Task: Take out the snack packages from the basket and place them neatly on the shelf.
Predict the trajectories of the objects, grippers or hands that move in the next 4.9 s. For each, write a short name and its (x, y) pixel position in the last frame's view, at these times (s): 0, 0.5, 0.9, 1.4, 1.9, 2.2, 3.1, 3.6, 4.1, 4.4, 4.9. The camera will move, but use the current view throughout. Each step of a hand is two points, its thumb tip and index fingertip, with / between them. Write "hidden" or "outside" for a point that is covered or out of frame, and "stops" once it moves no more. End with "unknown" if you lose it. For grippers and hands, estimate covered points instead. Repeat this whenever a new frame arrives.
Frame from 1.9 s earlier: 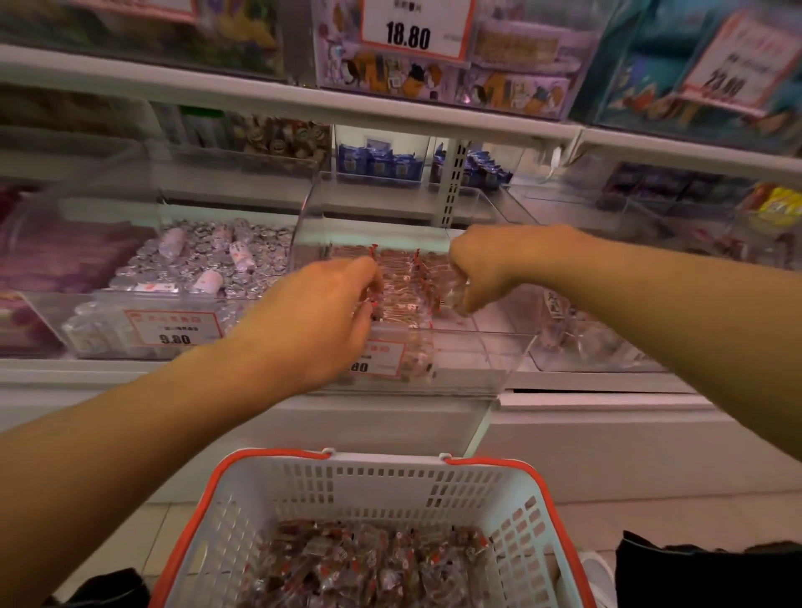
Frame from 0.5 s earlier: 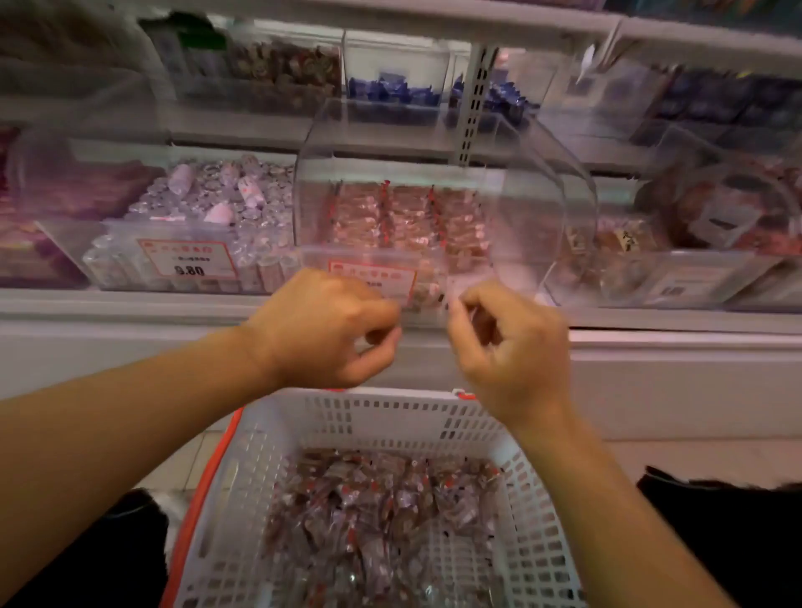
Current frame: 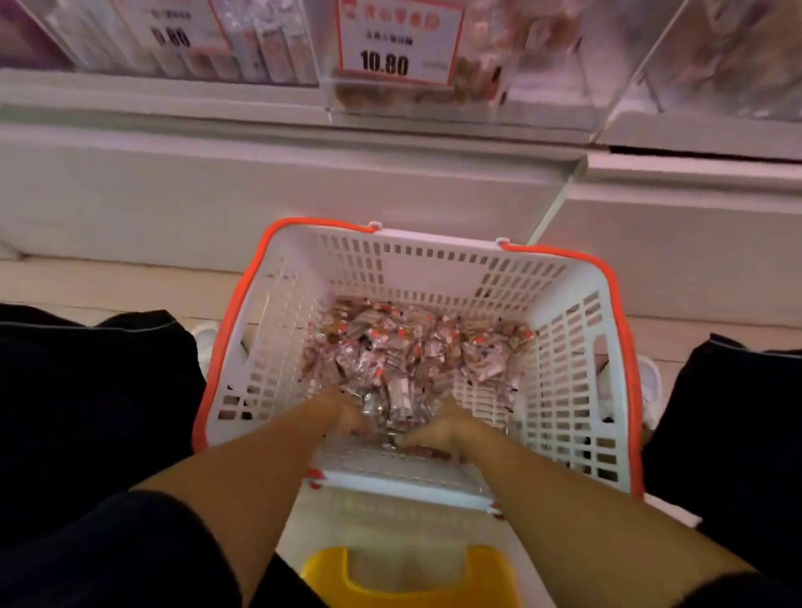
bunch of clear-wrapped brown snack packets: hidden (395, 425) (394, 419) (409, 427) (447, 308) (503, 168) (519, 15) (496, 33) (506, 10) (533, 51) outside
left hand: (372, 431)/(352, 412) (398, 411)/(376, 418) (376, 421)/(376, 431) (371, 428)/(370, 427) (418, 285)/(439, 290) (454, 201)/(487, 181) (498, 28)/(568, 5) outside (530, 29)/outside (502, 101)/(531, 5) outside
right hand: (392, 440)/(445, 399) (396, 418)/(431, 391) (409, 410)/(407, 407) (440, 427)/(436, 421) (463, 331)/(453, 302) (552, 159)/(530, 113) outside (537, 25)/outside (538, 9)/outside (527, 87)/outside (577, 1)/outside

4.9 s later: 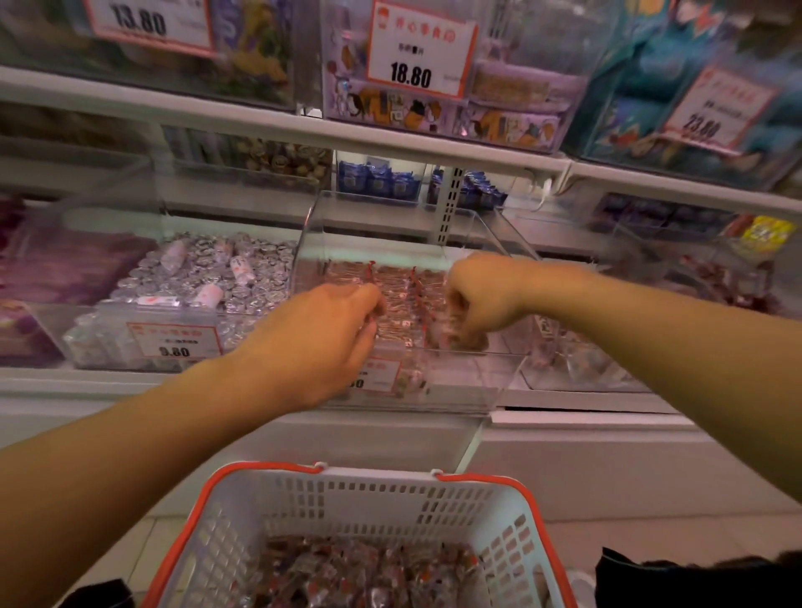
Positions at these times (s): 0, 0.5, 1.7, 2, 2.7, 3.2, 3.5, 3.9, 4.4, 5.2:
bunch of clear-wrapped brown snack packets: hidden hidden hidden hidden outside (360, 569) (382, 497) (410, 424) (414, 401) (437, 348)
left hand: (381, 320)/(383, 309) (379, 320)/(388, 316) outside outside outside (336, 586)/(328, 567) (378, 537)/(380, 497) (403, 481)/(447, 394) (444, 374)/(463, 366) (435, 309)/(434, 310)
right hand: (464, 344)/(475, 327) (465, 336)/(455, 320) outside outside outside outside/(403, 601) (428, 551)/(418, 530) (463, 481)/(433, 442) (454, 428)/(431, 335) (436, 383)/(433, 335)

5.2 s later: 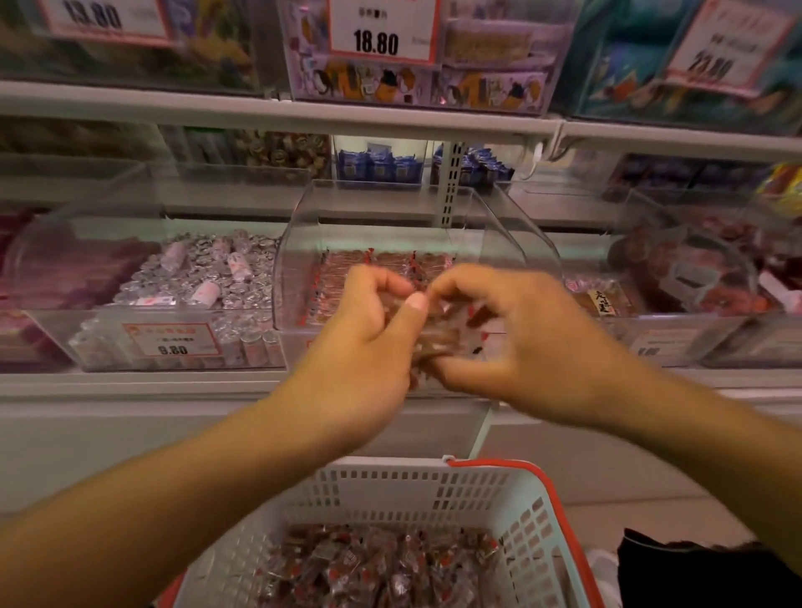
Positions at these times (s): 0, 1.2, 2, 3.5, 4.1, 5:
bunch of clear-wrapped brown snack packets: (439, 332) (450, 321) (455, 349) stops
bunch of clear-wrapped brown snack packets: hidden hidden hidden outside outside (405, 517)
left hand: (416, 290)/(414, 291) (398, 285)/(396, 299) outside outside outside (404, 501)/(429, 478)
right hand: (419, 366)/(414, 316) (439, 319)/(436, 308) outside outside outside (441, 538)/(414, 486)

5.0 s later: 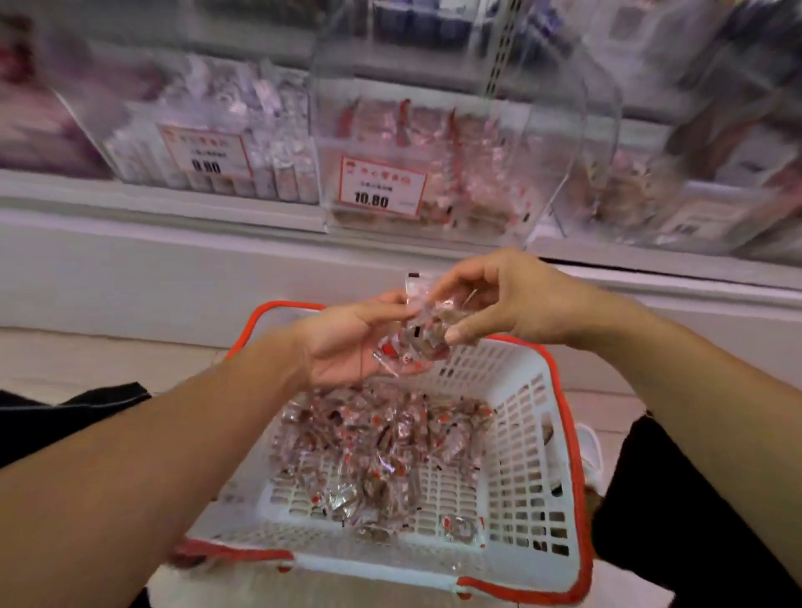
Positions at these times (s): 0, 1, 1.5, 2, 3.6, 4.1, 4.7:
bunch of clear-wrapped brown snack packets: (420, 332) (422, 205) (439, 208) (437, 203) (503, 118) (485, 173) (485, 198)
clear-wrapped brown snack packet: hidden hidden hidden hidden (438, 97) (435, 115) (431, 135)
left hand: (421, 317)/(444, 311) (428, 160)/(450, 185) (441, 200)/(481, 201) (452, 215)/(476, 205) (463, 108)/(469, 101) unknown
right hand: (452, 348)/(432, 306) (419, 237)/(457, 87) (398, 247)/(454, 71) (407, 274)/(448, 73) (494, 134)/(492, 118) (514, 198)/(497, 165) (496, 220)/(467, 196)

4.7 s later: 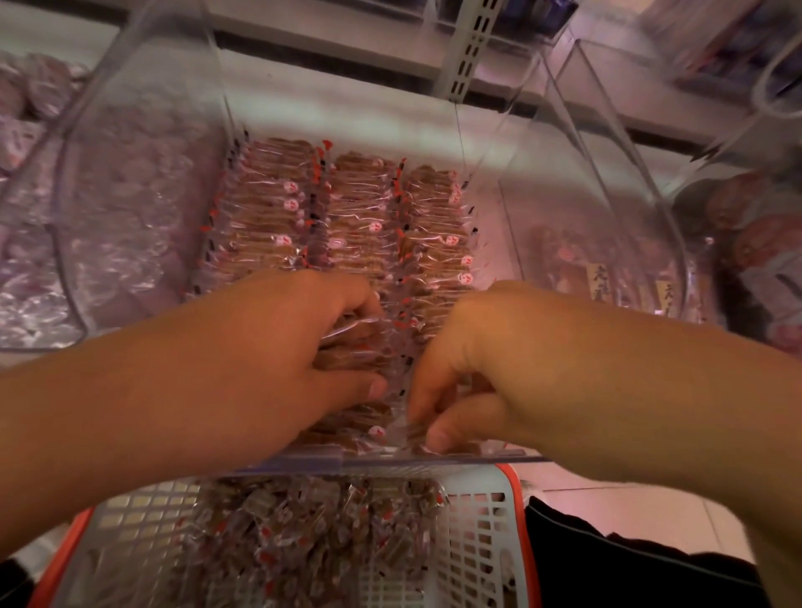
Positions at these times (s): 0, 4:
bunch of clear-wrapped brown snack packets: (449, 401) (407, 366)
clear-wrapped brown snack packet: (351, 331) (323, 334)
left hand: (409, 398)/(404, 344) (314, 427)/(281, 360)
right hand: (464, 448)/(419, 398) (363, 408)/(365, 360)

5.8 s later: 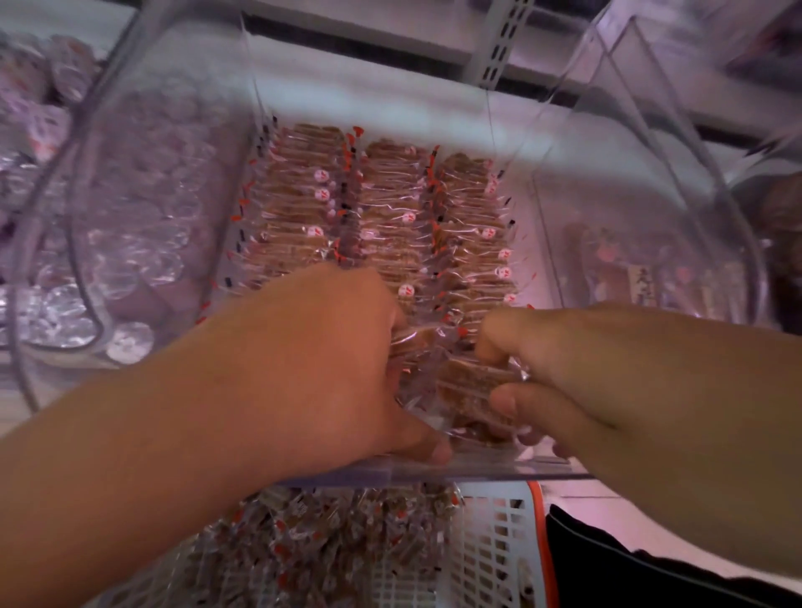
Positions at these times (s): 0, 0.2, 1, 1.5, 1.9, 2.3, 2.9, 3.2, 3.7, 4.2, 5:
clear-wrapped brown snack packet: hidden (419, 331) (431, 329) (388, 304) (385, 299) (378, 288) (329, 108) (312, 92) (287, 93) (291, 95) hidden

